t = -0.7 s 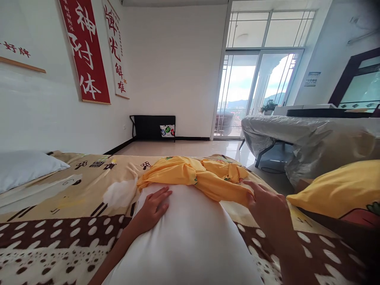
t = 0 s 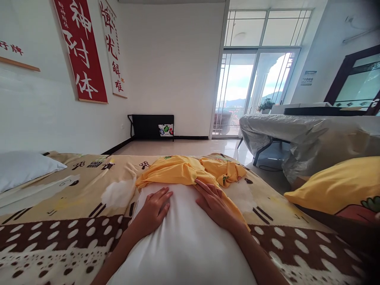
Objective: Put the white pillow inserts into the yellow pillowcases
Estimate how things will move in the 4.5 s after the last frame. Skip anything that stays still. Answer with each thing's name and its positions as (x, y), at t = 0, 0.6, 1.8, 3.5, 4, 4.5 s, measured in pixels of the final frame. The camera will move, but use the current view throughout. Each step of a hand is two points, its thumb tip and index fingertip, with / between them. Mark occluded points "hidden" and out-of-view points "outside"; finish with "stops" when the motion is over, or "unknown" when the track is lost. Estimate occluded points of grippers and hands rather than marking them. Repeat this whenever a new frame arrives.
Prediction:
white pillow insert: (181, 234) (172, 264) stops
yellow rabbit-print pillowcase: (181, 173) (179, 183) (177, 195) stops
left hand: (168, 204)/(173, 193) (166, 213)/(175, 211) (129, 232)/(132, 233) (142, 189)/(135, 201) (125, 196)/(111, 205) (145, 195)/(138, 202)
right hand: (198, 199)/(193, 183) (187, 250)/(175, 213) (217, 254)/(208, 248) (218, 193)/(221, 203) (230, 199)/(235, 209) (217, 196)/(220, 206)

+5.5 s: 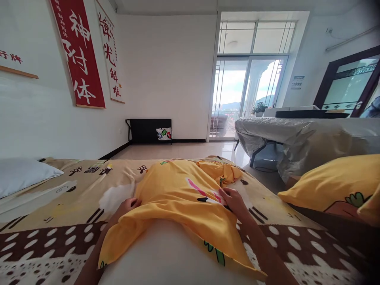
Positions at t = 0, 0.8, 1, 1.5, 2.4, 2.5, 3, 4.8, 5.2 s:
yellow rabbit-print pillowcase: (173, 199) (174, 204) (172, 206) (173, 208) (175, 204) (175, 204) (174, 207) (178, 200) (176, 194)
right hand: (218, 188)/(224, 199) (222, 202)/(227, 210) (223, 203)/(228, 211) (224, 212)/(224, 214) (202, 200)/(201, 205) (201, 201)/(199, 205) (194, 208)/(199, 214) (225, 250)/(213, 248) (225, 222)/(219, 227)

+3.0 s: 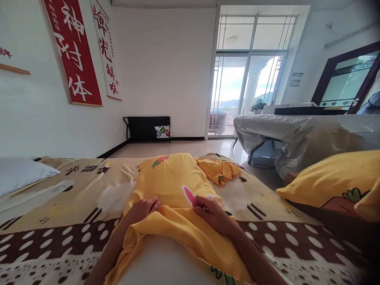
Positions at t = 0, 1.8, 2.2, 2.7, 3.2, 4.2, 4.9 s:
yellow rabbit-print pillowcase: (172, 206) (176, 199) (174, 193) (174, 190) (174, 189) (174, 187) (172, 185)
left hand: (157, 203)/(153, 210) (133, 226)/(140, 218) (126, 213)/(129, 211) (128, 206)/(129, 202) (129, 204)/(129, 201) (125, 190)/(125, 190) (109, 189)/(111, 184)
right hand: (193, 207)/(197, 213) (224, 249)/(212, 247) (223, 221)/(217, 226) (221, 210)/(216, 212) (218, 204)/(215, 206) (216, 193)/(215, 194) (228, 191)/(222, 180)

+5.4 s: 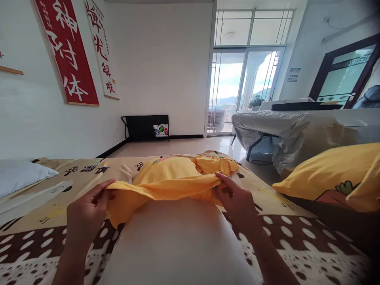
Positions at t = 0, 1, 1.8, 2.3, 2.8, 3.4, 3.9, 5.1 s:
left hand: (110, 187)/(113, 180) (125, 186)/(122, 174) (126, 186)/(124, 177) (125, 186)/(123, 176) (135, 186)/(127, 175) (132, 187)/(128, 190) (129, 187)/(125, 189) (122, 186)/(119, 189)
right hand: (217, 186)/(213, 174) (208, 189)/(207, 173) (207, 190)/(205, 175) (207, 190)/(206, 174) (205, 189)/(204, 173) (211, 185)/(213, 186) (226, 177)/(227, 179) (225, 187)/(226, 185)

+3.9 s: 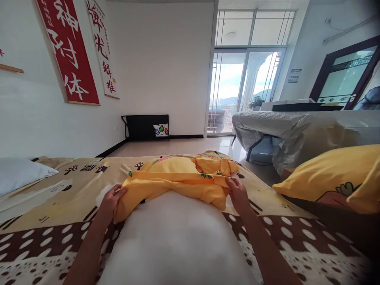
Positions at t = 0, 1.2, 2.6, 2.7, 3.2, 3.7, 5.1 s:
right hand: (226, 177)/(227, 179) (225, 187)/(227, 185) (225, 184)/(221, 180) (223, 184)/(220, 180) (220, 187)/(217, 183) (220, 187)/(217, 183) (220, 185)/(218, 190)

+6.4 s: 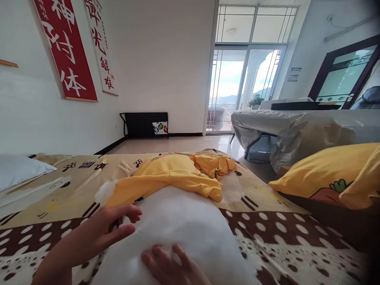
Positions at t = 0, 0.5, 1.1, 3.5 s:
white pillow insert: (175, 228) (170, 223) (172, 213) (151, 193)
left hand: (134, 226)/(142, 216) (124, 247)/(138, 210) (128, 231)/(153, 215) (99, 187)/(96, 188)
right hand: outside/(134, 272) (184, 234)/(168, 209) (205, 220)/(187, 194) (210, 194)/(205, 182)

